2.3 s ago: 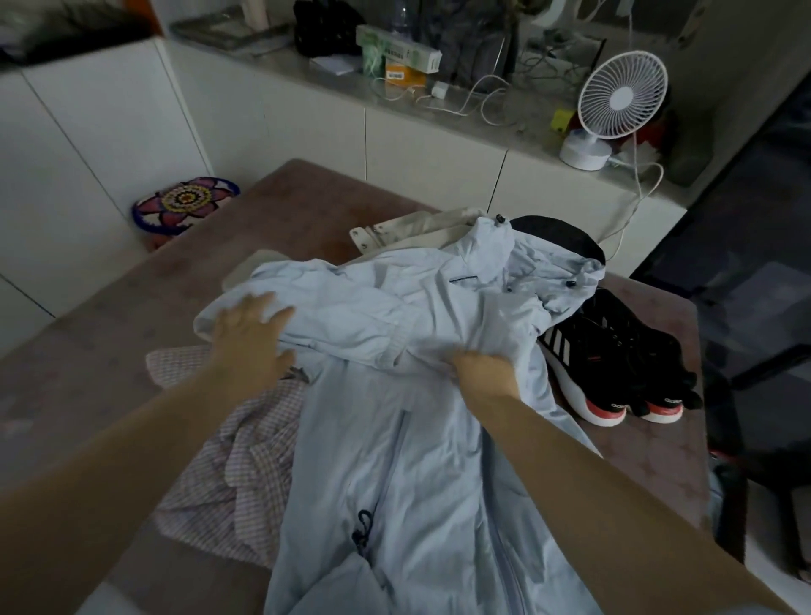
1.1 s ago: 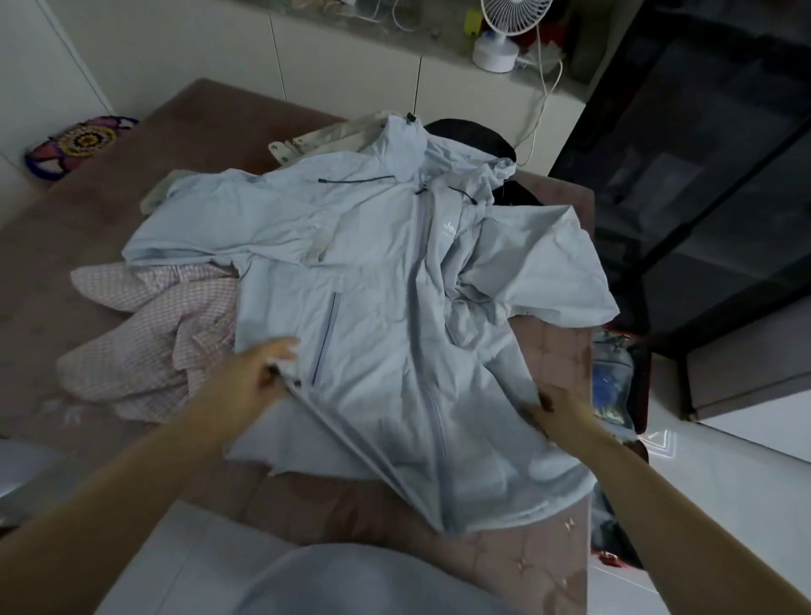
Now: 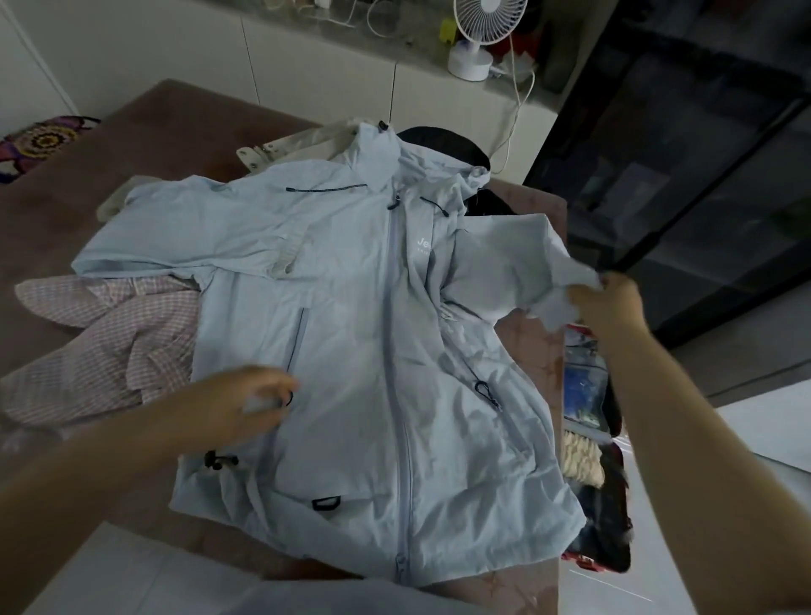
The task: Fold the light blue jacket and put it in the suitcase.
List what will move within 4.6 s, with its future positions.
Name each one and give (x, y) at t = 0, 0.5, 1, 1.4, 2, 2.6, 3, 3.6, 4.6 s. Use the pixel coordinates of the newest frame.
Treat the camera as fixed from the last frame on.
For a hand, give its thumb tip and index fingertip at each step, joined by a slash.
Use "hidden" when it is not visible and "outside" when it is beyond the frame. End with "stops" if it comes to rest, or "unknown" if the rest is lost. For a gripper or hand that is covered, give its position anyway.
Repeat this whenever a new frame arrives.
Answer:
light blue hooded jacket: (374, 349) (372, 344) (362, 329) (367, 324) (344, 325) (369, 327) (370, 328) (375, 317) (372, 340)
left hand: (316, 420)/(320, 374) (303, 267)/(286, 230) (228, 277)/(218, 272) (290, 272)/(276, 239) (241, 96)/(240, 96) (272, 233)/(260, 211) (228, 264)/(206, 251) (327, 299)/(319, 265) (317, 259)/(314, 226)
right hand: (575, 282)/(581, 283) (444, 216)/(432, 214) (449, 276)/(458, 284) (542, 268)/(560, 276) (331, 302)/(328, 278) (479, 306)/(491, 298) (496, 242)/(509, 232) (451, 171)/(458, 171) (434, 224)/(446, 232)

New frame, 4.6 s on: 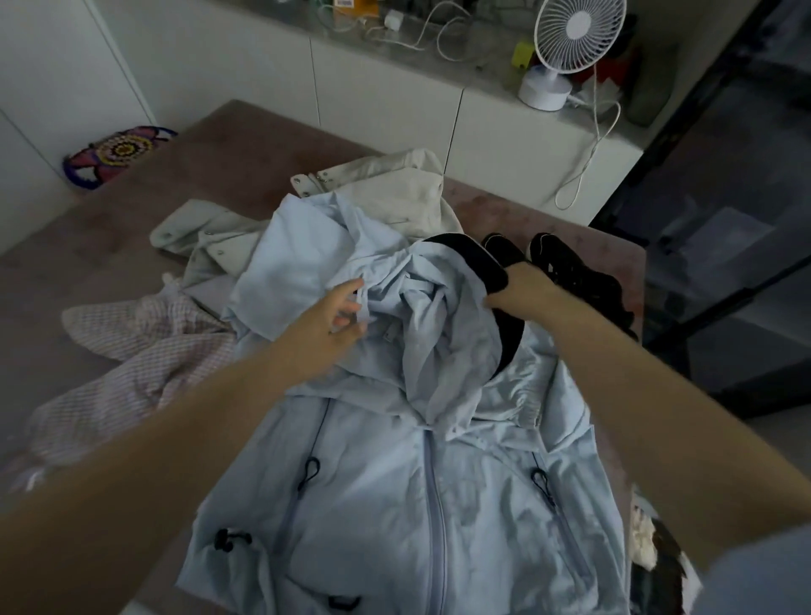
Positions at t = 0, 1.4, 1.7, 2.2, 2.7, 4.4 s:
light blue hooded jacket: (412, 412) (412, 435) (418, 422) (436, 411) (434, 418) (420, 522)
left hand: (360, 318)/(361, 279) (359, 280)/(366, 247) (346, 244)/(347, 253) (383, 231)/(378, 189) (297, 301)/(269, 237) outside/(330, 563)
right hand: (494, 281)/(506, 290) (469, 333)/(484, 294) (537, 289)/(545, 298) (475, 351)/(480, 303) (544, 313)/(565, 275) outside/(598, 586)

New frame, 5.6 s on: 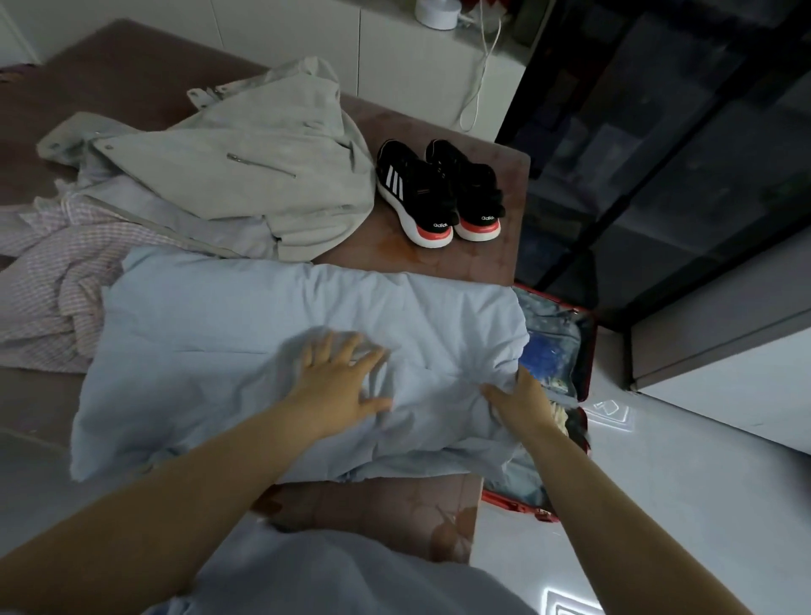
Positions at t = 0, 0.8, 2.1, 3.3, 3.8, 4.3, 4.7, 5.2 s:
light blue hooded jacket: (304, 368) (183, 363) (364, 366) (376, 375) (337, 414) (342, 435) (352, 444) (541, 506)
left hand: (390, 399)/(384, 341) (119, 268)/(101, 259) (306, 326)/(296, 304) (352, 455)/(373, 381) (252, 339)/(285, 362) (295, 431)/(260, 358) (317, 432)/(281, 396) (502, 498)/(481, 483)
right hand: (486, 382)/(505, 370) (38, 481)/(18, 446) (388, 456)/(462, 386) (403, 324)/(416, 298) (397, 456)/(362, 404) (403, 436)/(427, 395) (402, 456)/(463, 435) (594, 526)/(605, 494)

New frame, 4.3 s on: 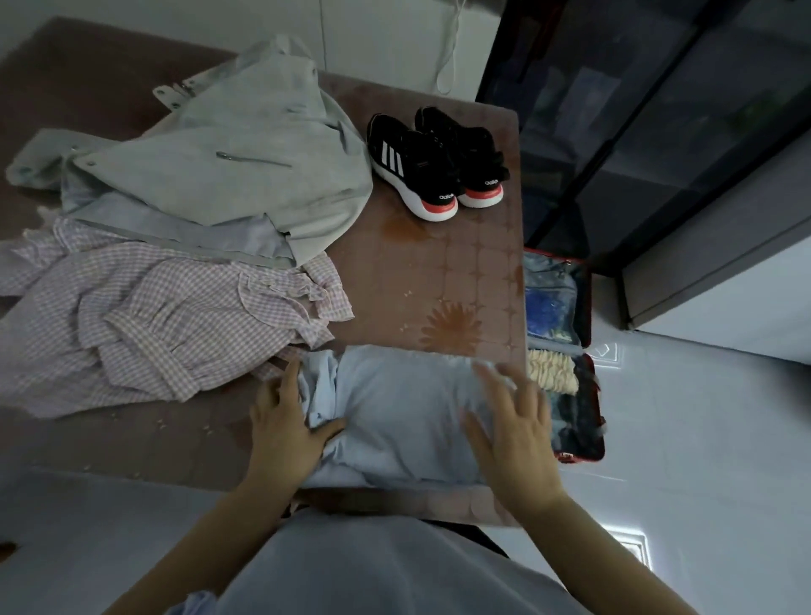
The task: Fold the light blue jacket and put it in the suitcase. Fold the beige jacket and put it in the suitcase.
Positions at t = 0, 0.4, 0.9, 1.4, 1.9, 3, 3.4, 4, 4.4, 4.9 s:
light blue hooded jacket: (399, 418) (396, 424) (528, 447) (591, 411) (537, 415) stops
beige jacket: (234, 165) (234, 165) (234, 165) (234, 165) (234, 165) (234, 165) (234, 165) (234, 165) (234, 165) (254, 176)
left hand: (346, 422)/(296, 358) (371, 420)/(323, 391) (553, 450)/(530, 440) (583, 391)/(568, 370) (523, 409)/(510, 390) (615, 371)/(553, 335) (430, 417)/(384, 377) (231, 310)/(197, 263) (159, 202)/(134, 148) (164, 173)/(136, 145)
right hand: (458, 410)/(473, 366) (455, 428)/(504, 398) (639, 460)/(644, 429) (647, 405)/(648, 404) (564, 416)/(578, 400) (604, 359)/(565, 317) (450, 394)/(445, 341) (321, 301)/(318, 260) (284, 241)/(295, 207) (297, 249)/(312, 218)

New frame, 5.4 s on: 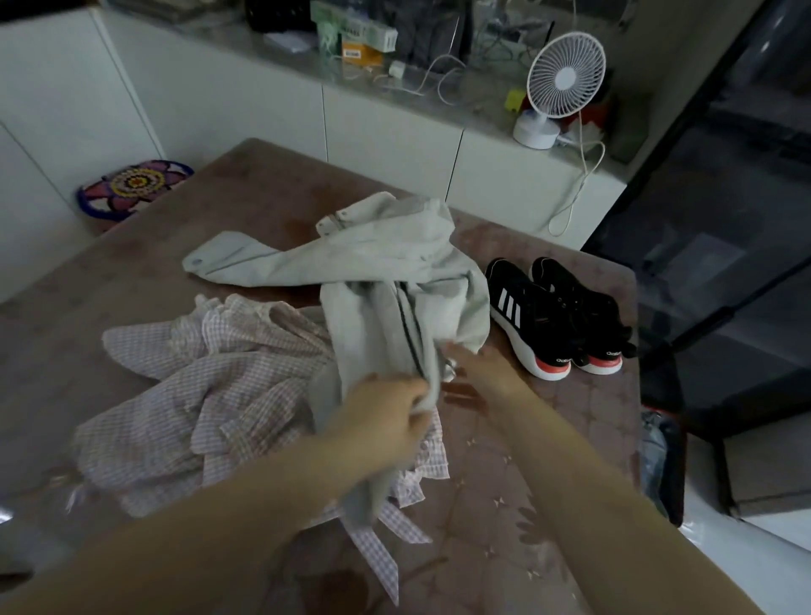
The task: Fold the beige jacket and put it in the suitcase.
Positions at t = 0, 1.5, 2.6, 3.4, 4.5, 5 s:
beige jacket: (393, 298) (462, 378) (517, 414) (547, 347) (521, 364) (472, 393)
left hand: (432, 405)/(413, 417) (347, 303)/(312, 264) (511, 408)/(505, 365) (553, 137)/(535, 135) (295, 225)/(308, 207) (278, 303)/(270, 284)
right hand: (437, 338)/(451, 351) (609, 288)/(596, 268) (554, 344)/(579, 309) (764, 177)/(738, 181) (664, 220)/(656, 245) (535, 393)/(535, 355)

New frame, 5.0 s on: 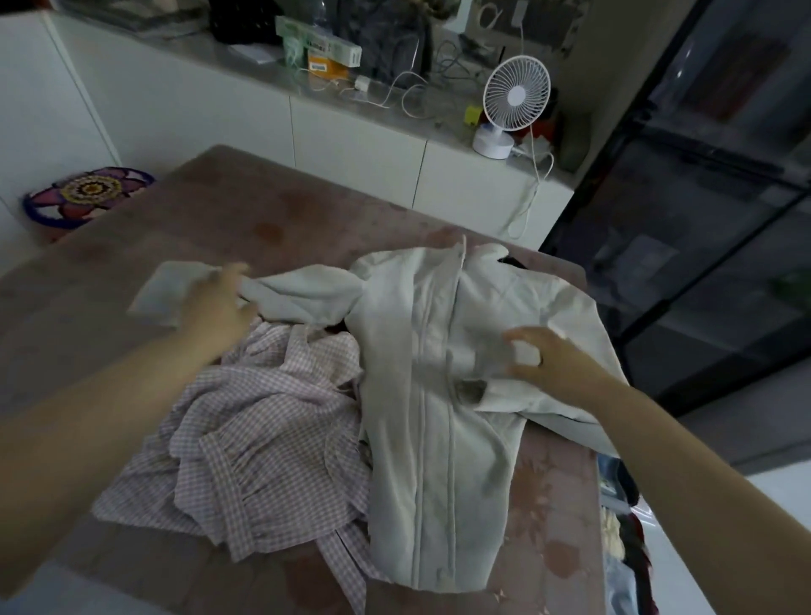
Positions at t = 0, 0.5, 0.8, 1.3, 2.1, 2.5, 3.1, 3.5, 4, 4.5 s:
beige jacket: (444, 380) (447, 399) (449, 382) (455, 364) (479, 377) (495, 385) (440, 444) (443, 437) (470, 448) (461, 460)
left hand: (256, 298)/(247, 280) (394, 415)/(374, 373) (409, 339)/(408, 311) (436, 285)/(447, 278) (455, 443)/(430, 403) (446, 429)/(457, 425) (233, 514)/(230, 514) (284, 467)/(265, 439) (476, 481)/(462, 438) (477, 381)/(438, 329)
right hand: (500, 371)/(499, 339) (512, 490)/(506, 448) (612, 508)/(587, 490) (433, 446)/(456, 441) (619, 360)/(600, 368) (622, 369)/(623, 365) (525, 548)/(524, 518) (596, 512)/(628, 498) outside/(810, 381) (503, 337)/(493, 308)

